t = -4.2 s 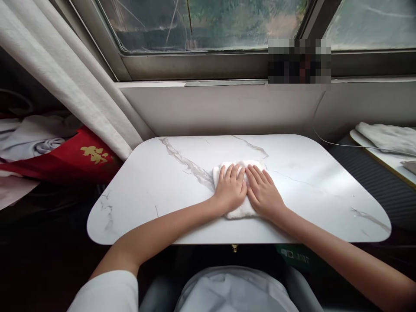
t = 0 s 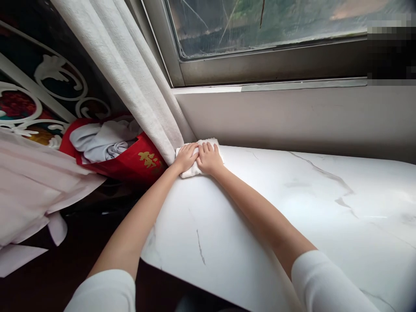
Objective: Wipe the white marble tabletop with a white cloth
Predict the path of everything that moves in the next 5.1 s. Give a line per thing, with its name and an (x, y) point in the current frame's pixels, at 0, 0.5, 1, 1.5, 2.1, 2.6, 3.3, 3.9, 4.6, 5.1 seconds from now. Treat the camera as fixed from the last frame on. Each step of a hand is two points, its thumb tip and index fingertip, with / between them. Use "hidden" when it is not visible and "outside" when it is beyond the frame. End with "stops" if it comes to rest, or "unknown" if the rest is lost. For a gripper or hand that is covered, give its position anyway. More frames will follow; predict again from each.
folded white cloth: (198, 159) (174, 201) (167, 220) (195, 167) (204, 153) (207, 188) (219, 215) (232, 157) (242, 189) (266, 259)
left hand: (197, 152)/(200, 147) (173, 194)/(179, 181) (166, 210)/(172, 196) (196, 161)/(198, 156) (205, 146)/(207, 142) (209, 175)/(211, 166) (222, 205)/(223, 189) (234, 150)/(235, 146) (246, 181)/(245, 169) (277, 250)/(270, 220)
right hand: (198, 156)/(200, 146) (171, 203)/(177, 181) (165, 223)/(167, 197) (199, 165)/(195, 157) (208, 150)/(206, 143) (212, 182)/(211, 169) (224, 216)/(220, 194) (238, 155)/(233, 145) (249, 189)/(246, 174) (277, 265)/(267, 229)

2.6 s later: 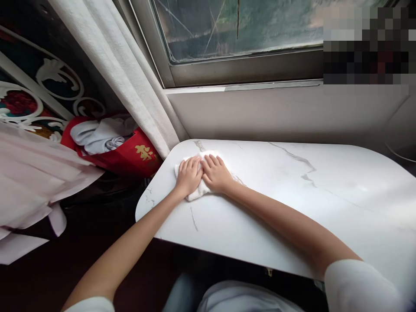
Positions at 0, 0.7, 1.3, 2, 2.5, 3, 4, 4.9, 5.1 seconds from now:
folded white cloth: (198, 176) (209, 195) (221, 149) (229, 174) (247, 224) (243, 155) (266, 195) (284, 182) (282, 165)
left hand: (200, 164)/(202, 157) (211, 187)/(212, 174) (222, 143)/(223, 139) (231, 167)/(231, 158) (254, 215)/(250, 195) (244, 147)/(247, 144) (271, 188)/(268, 174) (290, 174)/(290, 165) (285, 156)/(285, 149)
right hand: (203, 169)/(201, 159) (213, 194)/(209, 178) (225, 146)/(222, 138) (234, 173)/(232, 161) (255, 226)/(247, 201) (249, 151)/(245, 145) (275, 194)/(269, 177) (294, 181)/(288, 166) (289, 161)/(284, 152)

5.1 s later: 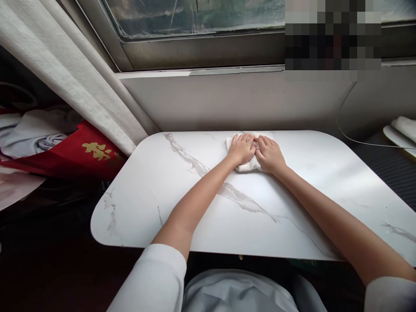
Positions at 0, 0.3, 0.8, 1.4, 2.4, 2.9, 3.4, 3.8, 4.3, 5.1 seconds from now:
folded white cloth: (251, 153) (250, 145) (253, 150) (292, 221) (284, 146) (281, 140) (293, 164) (327, 214) (334, 223) (308, 150)
left hand: (253, 145)/(254, 138) (251, 137)/(252, 131) (255, 143)/(255, 138) (303, 214)/(295, 190) (286, 139)/(284, 133) (284, 131)/(281, 127) (300, 157)/(296, 147) (340, 208)/(329, 187) (348, 219)/(340, 195) (315, 143)/(311, 137)
right hand: (257, 149)/(253, 140) (257, 141)/(251, 133) (259, 147)/(254, 138) (303, 224)/(297, 198) (290, 142)/(282, 135) (287, 133)/(279, 128) (303, 162)/(296, 150) (340, 218)/(332, 192) (350, 234)/(347, 203) (318, 147)/(309, 139)

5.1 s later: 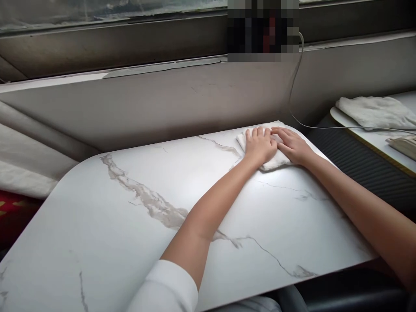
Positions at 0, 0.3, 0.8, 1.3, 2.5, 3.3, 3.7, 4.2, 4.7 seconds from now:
folded white cloth: (268, 146) (268, 134) (288, 145) (342, 217) (248, 154) (241, 143) (256, 196) (252, 260) (218, 182)
left hand: (272, 138)/(269, 131) (270, 125)/(267, 122) (293, 139)/(288, 130) (361, 214)/(347, 188) (252, 146)/(249, 137) (242, 136)/(240, 129) (264, 191)/(258, 171) (264, 253)/(258, 217) (224, 175)/(223, 161)
right hand: (276, 142)/(267, 134) (274, 128)/(265, 123) (296, 143)/(287, 134) (363, 227)/(352, 196) (255, 149)/(247, 141) (246, 139)/(240, 131) (266, 197)/(258, 176) (264, 264)/(255, 231) (227, 180)/(222, 164)

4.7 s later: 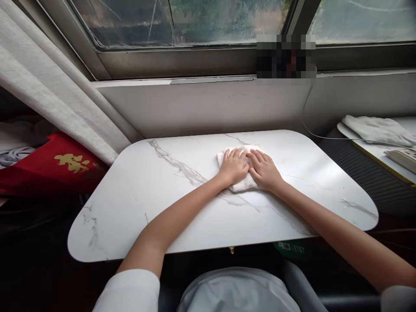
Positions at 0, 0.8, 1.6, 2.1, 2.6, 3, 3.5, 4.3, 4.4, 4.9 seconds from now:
folded white cloth: (241, 168) (231, 160) (229, 216) (208, 168) (206, 155) (205, 170) (185, 238) (167, 156) (167, 152) (164, 148)
left hand: (247, 162)/(246, 153) (235, 154)/(234, 146) (234, 208)/(235, 191) (211, 158)/(213, 152) (207, 146)/(209, 142) (207, 162)/(210, 157) (185, 225)/(192, 205) (167, 146)/(171, 141) (166, 144)/(170, 139) (164, 139)/(168, 135)
right hand: (250, 166)/(246, 155) (238, 157)/(235, 148) (237, 217)/(231, 194) (215, 164)/(212, 153) (212, 150)/(208, 143) (212, 170)/(209, 157) (191, 245)/(185, 214) (169, 150)/(170, 141) (169, 148)/(169, 140) (167, 141)/(166, 135)

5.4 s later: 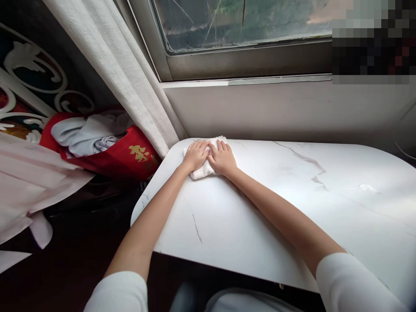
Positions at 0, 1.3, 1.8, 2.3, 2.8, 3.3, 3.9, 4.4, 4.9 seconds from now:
folded white cloth: (205, 159) (160, 192) (182, 159) (187, 148) (187, 149) (191, 197) (204, 229) (217, 162) (220, 149)
left hand: (207, 150)/(210, 144) (160, 180)/(165, 170) (184, 150)/(186, 144) (189, 138)/(190, 134) (189, 140)/(191, 136) (193, 184)/(198, 172) (209, 211)/(214, 190) (219, 152)/(220, 145) (222, 138)/(223, 134)
right hand: (210, 155)/(210, 144) (159, 191)/(159, 177) (186, 155)/(184, 148) (191, 142)/(189, 137) (192, 145)/(190, 138) (197, 197)/(195, 178) (212, 225)/(208, 200) (222, 155)/(218, 149) (227, 139)/(223, 137)

